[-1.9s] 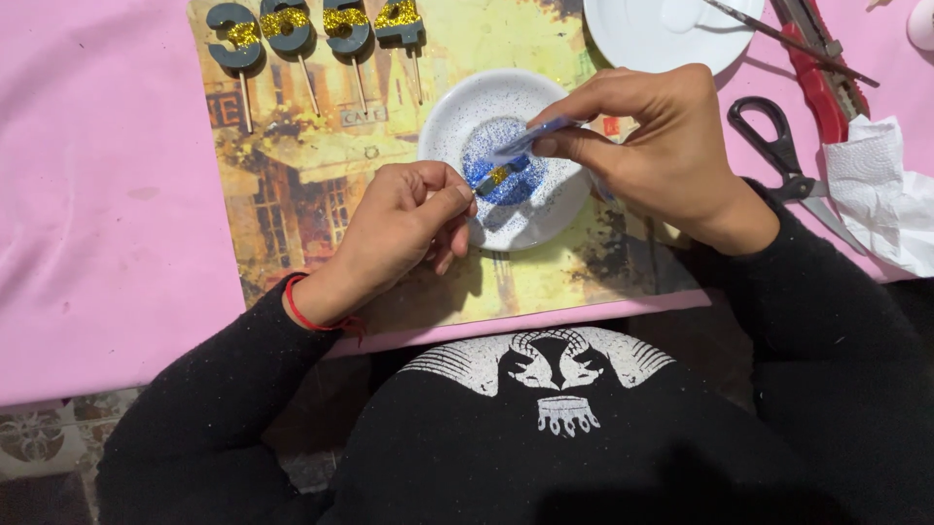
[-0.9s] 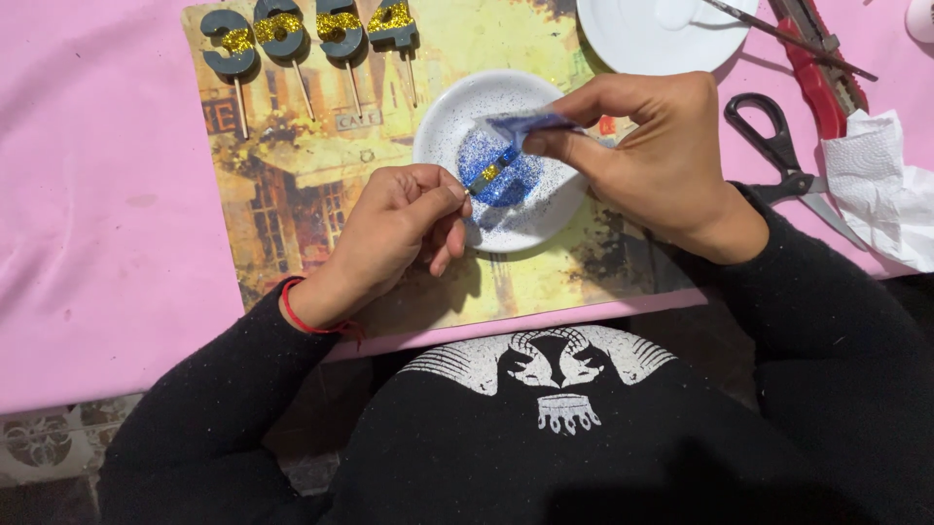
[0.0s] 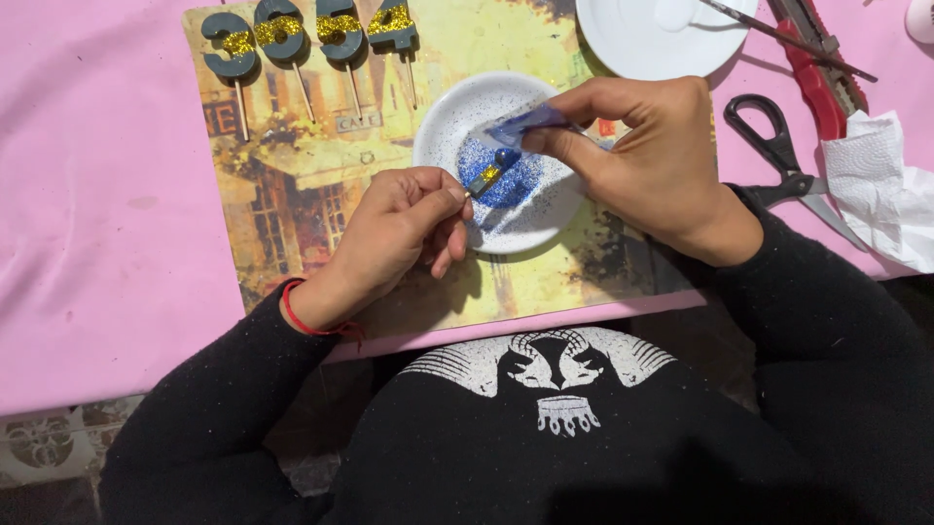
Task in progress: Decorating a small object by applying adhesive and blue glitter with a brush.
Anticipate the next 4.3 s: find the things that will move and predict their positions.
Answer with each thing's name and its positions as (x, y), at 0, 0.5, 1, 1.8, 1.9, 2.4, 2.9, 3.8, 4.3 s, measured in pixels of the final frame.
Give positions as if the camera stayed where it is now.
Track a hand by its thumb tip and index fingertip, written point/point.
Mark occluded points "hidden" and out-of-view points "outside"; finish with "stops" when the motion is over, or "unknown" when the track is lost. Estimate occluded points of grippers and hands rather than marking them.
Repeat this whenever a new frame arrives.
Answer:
small plastic bag of blue glitter: (525, 122) (522, 124) (523, 123) (556, 116) (562, 118) (549, 120) (535, 115) stops
right hand: (518, 140)/(530, 116) (515, 139)/(533, 123) (518, 135)/(532, 119) (540, 137)/(552, 108) (547, 139)/(554, 109) (532, 146)/(550, 114) (516, 133)/(528, 105) (515, 141)/(545, 126) (510, 143)/(543, 131)

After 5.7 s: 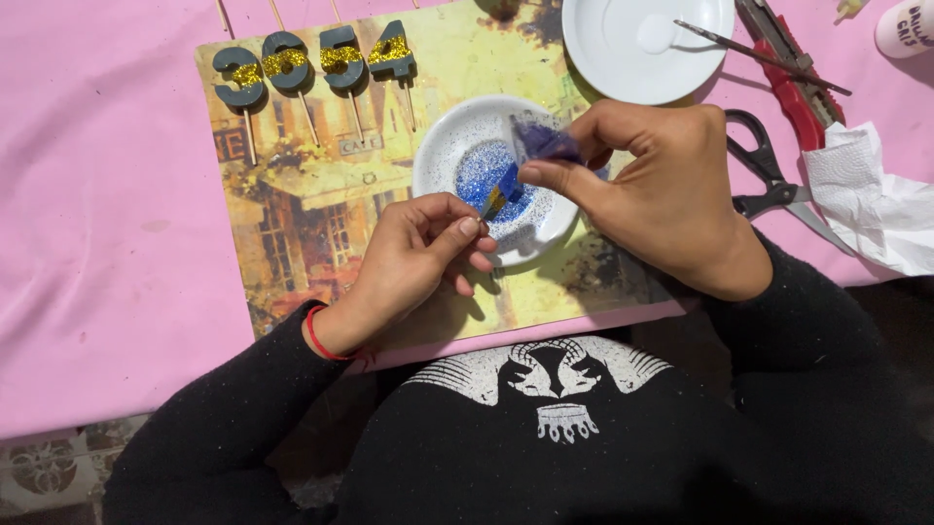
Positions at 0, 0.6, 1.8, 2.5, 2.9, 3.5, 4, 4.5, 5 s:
number candle with gold and blue glitter: (498, 197) (499, 196) (492, 188) (493, 190) (491, 187) (488, 182) stops
small plastic bag of blue glitter: (544, 141) (554, 126) (543, 134) (541, 136) (555, 119) (545, 132) (530, 126) stops
left hand: (480, 221)/(484, 228) (480, 222)/(482, 225) (462, 205)/(464, 207) (463, 206)/(466, 207) (460, 205)/(466, 208) (454, 201)/(462, 203) stops
right hand: (515, 166)/(555, 160) (546, 143)/(550, 123) (540, 149)/(551, 131) (537, 158)/(548, 137) (545, 141)/(556, 128) (534, 133)/(547, 103) (522, 127)/(546, 99) (522, 132)/(543, 104) (518, 138)/(544, 107)

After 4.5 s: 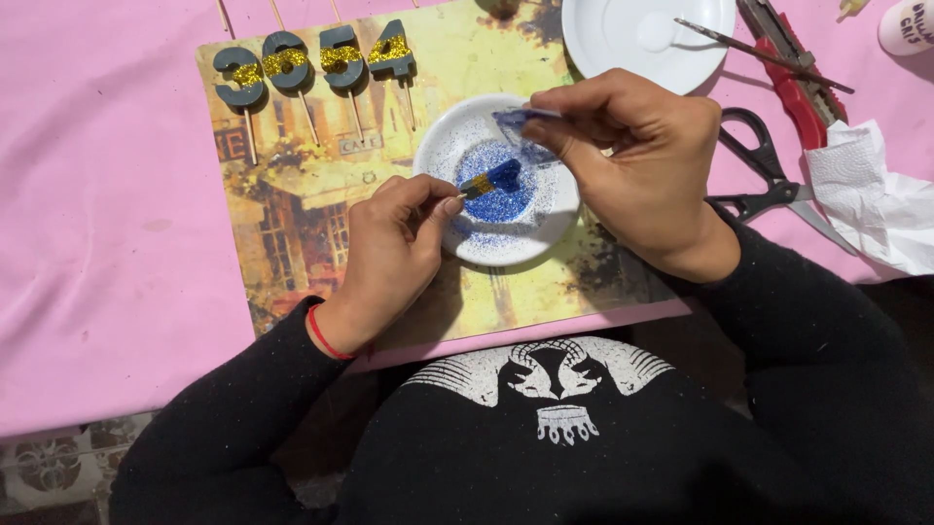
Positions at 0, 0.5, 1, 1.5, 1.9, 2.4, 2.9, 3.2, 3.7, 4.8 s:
small plastic bag of blue glitter: (525, 127) (529, 127) (526, 131) (527, 128) (562, 93) (548, 97) (510, 127) (509, 131) (536, 133) (532, 126)
right hand: (519, 131)/(540, 103) (515, 137)/(541, 105) (520, 128)/(540, 102) (515, 132)/(538, 102) (565, 69)/(577, 68) (562, 129)/(560, 93) (526, 151)/(530, 132) (504, 155)/(523, 157) (515, 153)/(520, 127) (513, 136)/(523, 129)

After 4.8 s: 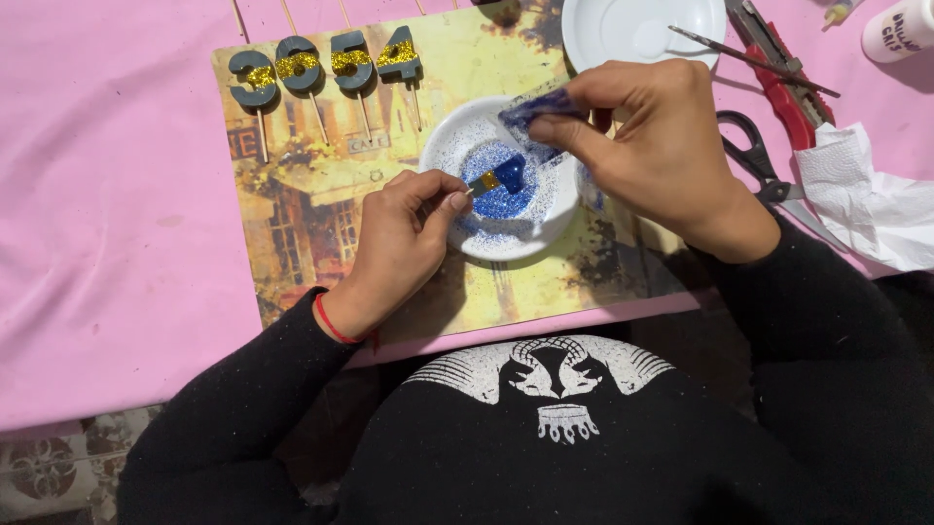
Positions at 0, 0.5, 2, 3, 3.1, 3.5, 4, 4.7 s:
small plastic bag of blue glitter: (540, 117) (550, 106) (575, 120) (536, 132) (535, 130) (544, 119) (558, 138) (548, 130)
right hand: (522, 126)/(531, 119) (528, 119)/(551, 117) (557, 133)/(552, 119) (519, 155)/(548, 136) (518, 157)/(546, 137) (531, 148)/(547, 130) (557, 146)/(540, 129) (531, 139)/(544, 122)

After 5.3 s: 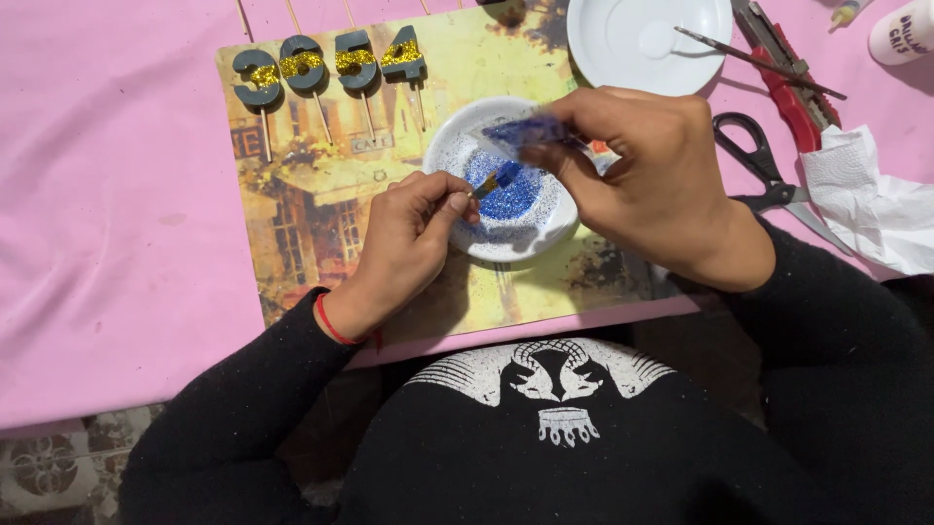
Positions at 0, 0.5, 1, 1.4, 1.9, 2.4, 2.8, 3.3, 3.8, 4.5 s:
small plastic bag of blue glitter: (525, 131) (520, 125) (519, 126) (519, 123) (516, 121) (516, 125) (517, 119) (592, 126) (570, 149) (558, 151)
left hand: (465, 196)/(478, 211) (464, 195)/(477, 213) (465, 197)/(478, 216) (468, 198)/(477, 218) (469, 199)/(477, 221) (469, 200)/(477, 222) (469, 199)/(477, 222) (462, 194)/(475, 215) (459, 186)/(470, 194) (457, 178)/(466, 189)
right hand: (518, 152)/(528, 135) (512, 149)/(525, 129) (511, 142)/(528, 128) (512, 139)/(532, 131) (511, 140)/(540, 138) (510, 140)/(529, 129) (512, 136)/(537, 126) (571, 142)/(578, 128) (567, 158)/(563, 142) (538, 158)/(553, 143)

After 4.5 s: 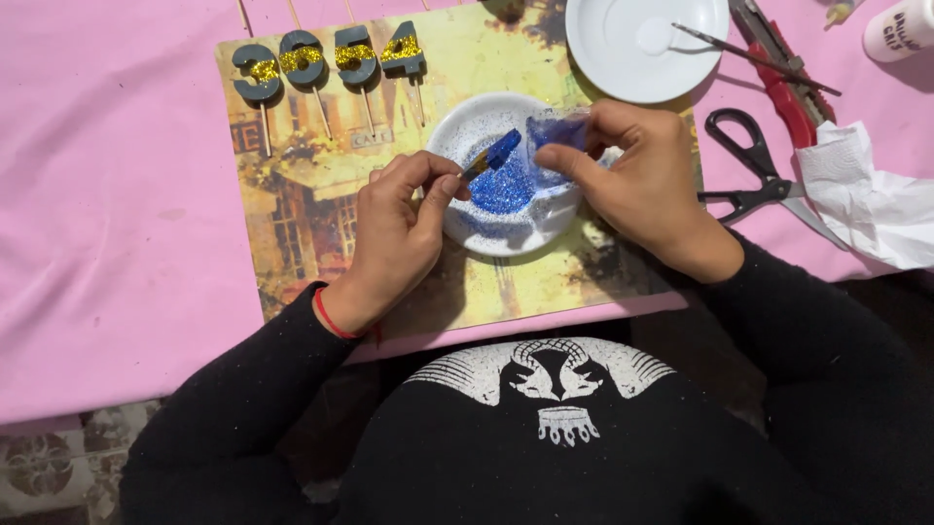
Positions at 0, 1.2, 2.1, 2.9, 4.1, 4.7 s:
number candle with gold and blue glitter: (485, 160) (479, 153) (482, 152) (476, 143) stops
small plastic bag of blue glitter: (556, 143) (549, 131) (609, 148) hidden (618, 132) (618, 132)
right hand: (536, 150)/(551, 135) (533, 140)/(535, 120) (601, 146)/(615, 114) (544, 183)/(529, 144) (508, 183)/(504, 163) (523, 192)/(494, 186)

